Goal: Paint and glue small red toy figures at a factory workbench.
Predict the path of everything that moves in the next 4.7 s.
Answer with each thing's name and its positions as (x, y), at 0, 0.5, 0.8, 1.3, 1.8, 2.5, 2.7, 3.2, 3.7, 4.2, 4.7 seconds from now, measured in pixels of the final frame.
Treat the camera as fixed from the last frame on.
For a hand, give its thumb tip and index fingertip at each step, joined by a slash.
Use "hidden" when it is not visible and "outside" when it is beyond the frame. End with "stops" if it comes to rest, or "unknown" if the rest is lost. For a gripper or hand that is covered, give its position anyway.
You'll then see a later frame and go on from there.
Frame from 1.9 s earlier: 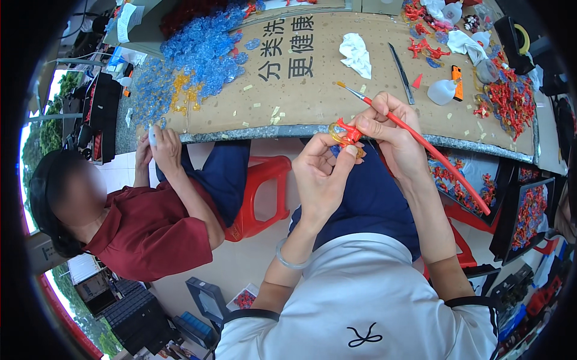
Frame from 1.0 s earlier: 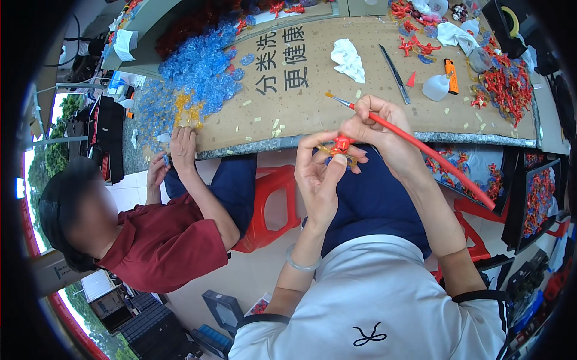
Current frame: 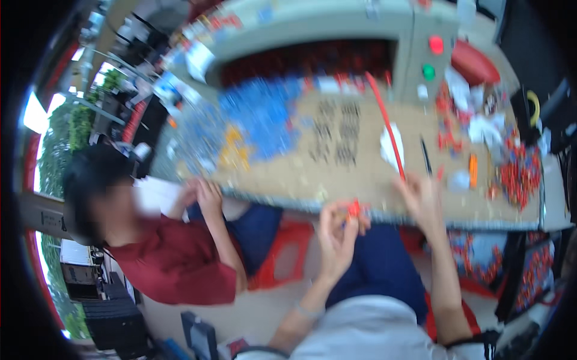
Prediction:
red-handled paintbrush: (390, 133) (428, 209) (424, 214) (446, 223) hidden hidden hidden (501, 237) (494, 250) (501, 250) (496, 249)
red toy figure with yellow and blue base: (353, 211) (337, 186) hidden hidden hidden hidden hidden hidden hidden hidden hidden
left hand: (356, 217)/(349, 201) (344, 191)/(338, 176) (334, 54)/(306, 47) (375, 213)/(373, 194) (397, 224)/(404, 215) (410, 232)/(418, 228) (411, 235)/(418, 232) (412, 240)/(416, 224) (414, 244)/(418, 233) (409, 242)/(412, 235) (414, 242)/(417, 237)
right hand: (397, 180)/(406, 188) (409, 184)/(409, 181) (405, 184)/(405, 181) (426, 193)/(412, 195) (479, 271)/(482, 263) (474, 255)/(480, 246) (475, 254)/(482, 245) (481, 262)/(489, 253) (488, 261)/(488, 266) (494, 255)/(502, 259) (488, 240)/(491, 242)

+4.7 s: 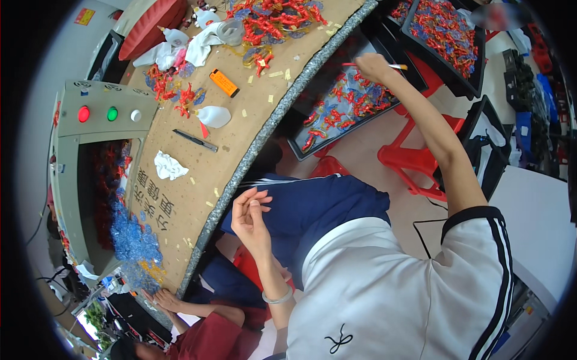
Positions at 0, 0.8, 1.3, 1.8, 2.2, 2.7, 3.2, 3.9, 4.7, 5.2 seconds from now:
red-handled paintbrush: (375, 65) (369, 64) (365, 63) (372, 74) (345, 153) (214, 191) (165, 198) (160, 245) (189, 231) (200, 207)
red toy figure with yellow and blue base: hidden hidden hidden hidden (343, 171) (218, 218) (191, 229) (192, 238) (197, 242) (214, 234)
left hand: (255, 198)/(255, 189) (262, 197)/(264, 188) (270, 191)/(271, 181) (273, 176)/(269, 163) (312, 187)/(306, 162) (216, 231)/(203, 221) (196, 234)/(191, 224) (198, 245)/(194, 233) (209, 243)/(196, 232) (223, 240)/(205, 229)
right hand: (357, 70)/(363, 66) (346, 77)/(344, 63) (362, 78)/(367, 69) (371, 98)/(372, 93) (347, 177)/(340, 176) (227, 212)/(230, 206) (185, 228)/(185, 218) (128, 260)/(157, 227) (191, 242)/(182, 231) (197, 228)/(198, 211)

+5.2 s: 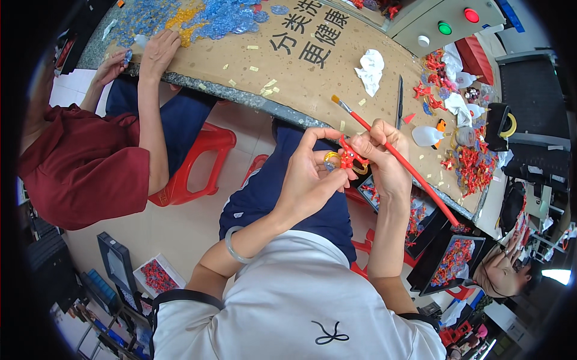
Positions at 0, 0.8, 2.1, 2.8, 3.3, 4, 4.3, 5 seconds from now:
red-handled paintbrush: (398, 157) (402, 150) (456, 183) (462, 182) (463, 190) (467, 183) (469, 178) (419, 160)
red toy figure with yellow and blue base: (347, 158) (358, 149) (339, 139) (349, 146) (351, 142) (345, 140) (343, 137) (340, 135)
left hand: (345, 172)/(339, 138) (338, 147)/(358, 136) (349, 163)/(344, 130) (356, 169)/(354, 139) (358, 166)/(355, 136) (339, 148)/(349, 141) (352, 157)/(347, 129) (345, 152)/(348, 128)
right hand: (352, 136)/(380, 144) (373, 131)/(395, 143) (419, 176)/(403, 165) (421, 171)/(404, 166) (430, 180)/(411, 169) (435, 156)/(412, 153) (431, 168)/(412, 165) (398, 140)/(397, 135)

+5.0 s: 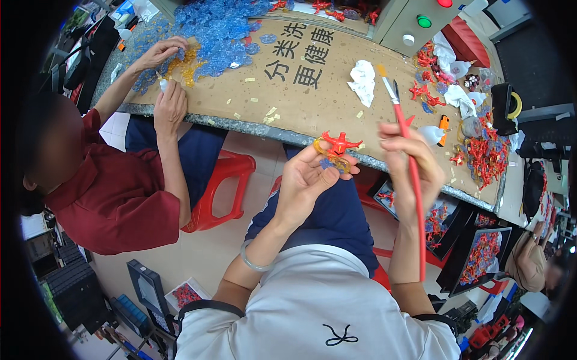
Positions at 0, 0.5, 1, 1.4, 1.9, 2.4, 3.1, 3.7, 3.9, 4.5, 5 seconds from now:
red-handled paintbrush: (412, 164) (402, 171) (400, 174) (401, 169) (387, 196) (402, 258) (496, 306) hidden hidden (530, 315) (410, 213)
red toy figure with yellow and blue base: (336, 151) (345, 159) (344, 164) (347, 158) (346, 178) (380, 239) hidden hidden hidden hidden hidden
left hand: (341, 167)/(344, 144) (348, 173)/(354, 150) (334, 170)/(352, 154) (346, 171)/(353, 152) (346, 190)/(348, 175) (369, 235)/(375, 225) (369, 213)/(370, 206) unknown
right hand: (389, 148)/(386, 143) (366, 149)/(384, 156) (363, 149)/(380, 157) (367, 148)/(384, 156) (365, 177)/(372, 181) (386, 243)/(393, 245) (505, 303)/(511, 293) unknown

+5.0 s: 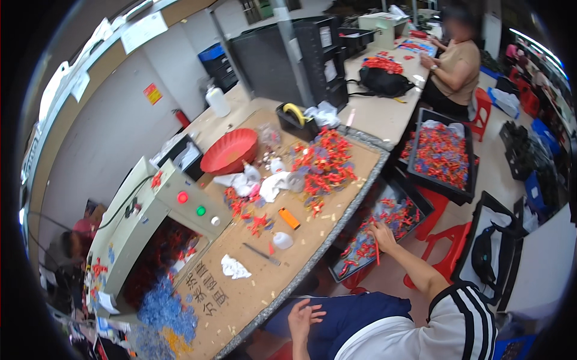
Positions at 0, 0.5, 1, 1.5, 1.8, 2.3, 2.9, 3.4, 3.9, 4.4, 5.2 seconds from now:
red-handled paintbrush: (376, 243) (377, 246) (379, 243) (410, 212) (363, 257) (257, 313) (271, 303) (257, 292) (249, 283) (261, 287) (267, 300)
red toy figure with yellow and blue base: hidden hidden hidden hidden (342, 265) (252, 332) (260, 322) stops
left hand: (311, 306)/(311, 299) (303, 311)/(308, 300) (304, 307)/(309, 296) (313, 305)/(313, 294) (303, 309)/(293, 292) (254, 339)/(244, 328) (264, 326)/(257, 324) (268, 327)/(263, 316) (271, 325)/(263, 315) (275, 325)/(260, 317) (275, 325)/(253, 321)
right hand: (370, 234)/(371, 230) (375, 235)/(372, 228) (374, 224)/(378, 228) (402, 204)/(405, 206) (349, 260)/(354, 252) (248, 322)/(252, 316) (259, 313)/(264, 306) (243, 294)/(237, 288) (247, 306)/(254, 305) (254, 310)/(257, 313) (255, 321)/(257, 317)

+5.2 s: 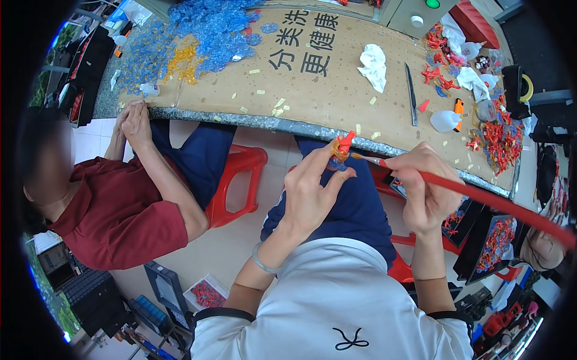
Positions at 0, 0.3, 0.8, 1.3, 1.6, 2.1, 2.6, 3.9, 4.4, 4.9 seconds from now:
red-handled paintbrush: (455, 186) (455, 203) (458, 186) (470, 154) (473, 165) (411, 167) (411, 167) (414, 160) (413, 157) (444, 173)
red toy figure with yellow and blue base: (342, 150) (343, 151) (344, 151) (347, 149) (350, 149) (355, 153) (353, 158) (359, 161) (360, 159) (338, 139)
left hand: (348, 170)/(338, 140) (348, 170)/(339, 139) (355, 173)/(350, 149) (353, 168)/(355, 147) (350, 162)/(357, 148) (354, 163)/(366, 149) (360, 177)/(364, 154) (346, 168)/(352, 168) (347, 167)/(352, 164) (337, 158)/(330, 145)
right hand: (388, 169)/(393, 165) (381, 173)/(387, 166) (394, 165)/(394, 162) (404, 164)/(397, 159) (426, 163)/(414, 154) (375, 145)/(385, 142) (375, 150)/(388, 144) (370, 140)/(391, 141) (372, 139)/(391, 139) (417, 163)/(396, 152)

